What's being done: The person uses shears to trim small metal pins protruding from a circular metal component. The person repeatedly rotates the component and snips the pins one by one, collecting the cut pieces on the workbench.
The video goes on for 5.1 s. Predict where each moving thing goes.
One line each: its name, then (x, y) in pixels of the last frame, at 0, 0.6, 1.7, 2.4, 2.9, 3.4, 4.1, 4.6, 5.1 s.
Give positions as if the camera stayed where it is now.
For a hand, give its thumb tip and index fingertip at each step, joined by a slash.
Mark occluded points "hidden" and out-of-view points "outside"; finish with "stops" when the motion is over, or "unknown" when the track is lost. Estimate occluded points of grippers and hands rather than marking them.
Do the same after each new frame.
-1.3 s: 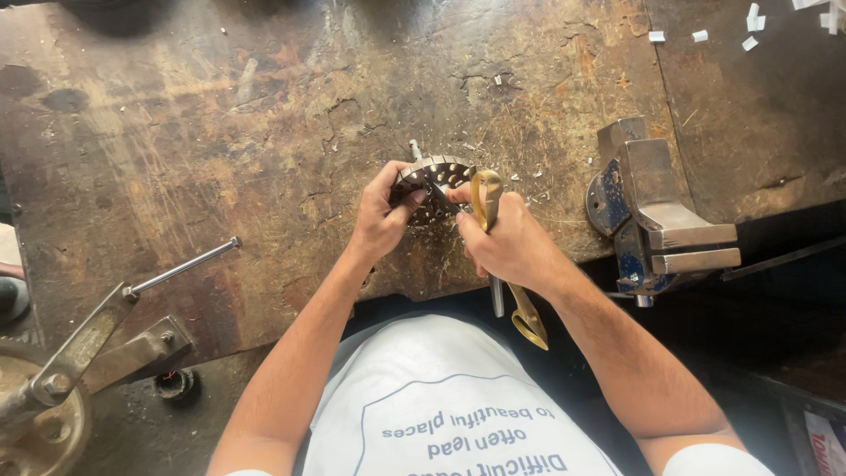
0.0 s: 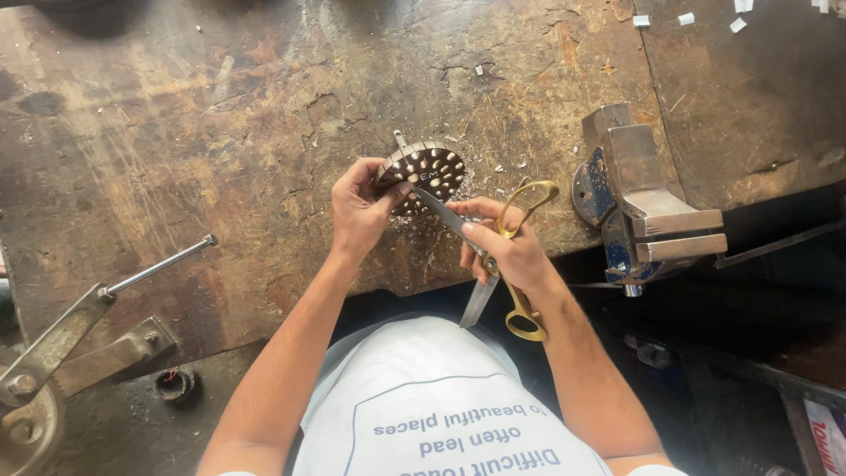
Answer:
round slotted metal stator with shaft: (422, 177) (427, 176) (423, 183) (413, 177) (412, 181) (422, 177) (425, 181) (422, 170) (491, 256)
large brass-handled shears: (489, 259) (484, 229) (526, 230) (537, 212) (535, 215) (540, 214) (540, 211) (537, 213) (596, 288)
left hand: (406, 184)/(398, 169) (415, 183)/(409, 176) (437, 172)/(440, 155) (442, 168)/(441, 159) (445, 159)/(436, 161) (439, 152)/(446, 144) (462, 153)/(456, 150) (464, 148)/(456, 148) (531, 238)/(522, 230)
right hand: (467, 230)/(449, 211) (458, 201)/(445, 186) (493, 206)/(477, 195) (496, 198)/(479, 186) (495, 199)/(478, 192) (504, 196)/(487, 178) (502, 190)/(486, 176) (507, 192)/(488, 176) (559, 263)/(550, 253)

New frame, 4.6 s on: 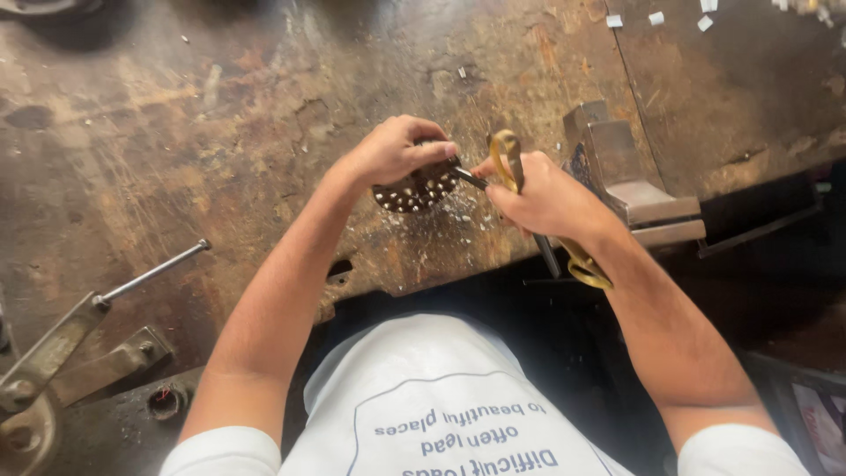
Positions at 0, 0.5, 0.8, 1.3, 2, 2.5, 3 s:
round slotted metal stator with shaft: (415, 177) (484, 258) (460, 206) (444, 176) (427, 188) (414, 192) (411, 191)
large brass-handled shears: (526, 210) (586, 283) (568, 257) (542, 238) (545, 239) (531, 227) (525, 219)
left hand: (454, 154)/(446, 156) (521, 238)/(511, 233) (491, 160)/(491, 174) (425, 191)/(427, 162) (438, 174)/(447, 149) (442, 179)/(448, 163) (439, 178)/(447, 161)
right hand: (497, 191)/(478, 178) (549, 260)/(540, 252) (546, 223)/(523, 212) (526, 201)/(507, 190) (520, 214)/(497, 197) (496, 201)/(481, 191) (491, 200)/(473, 186)

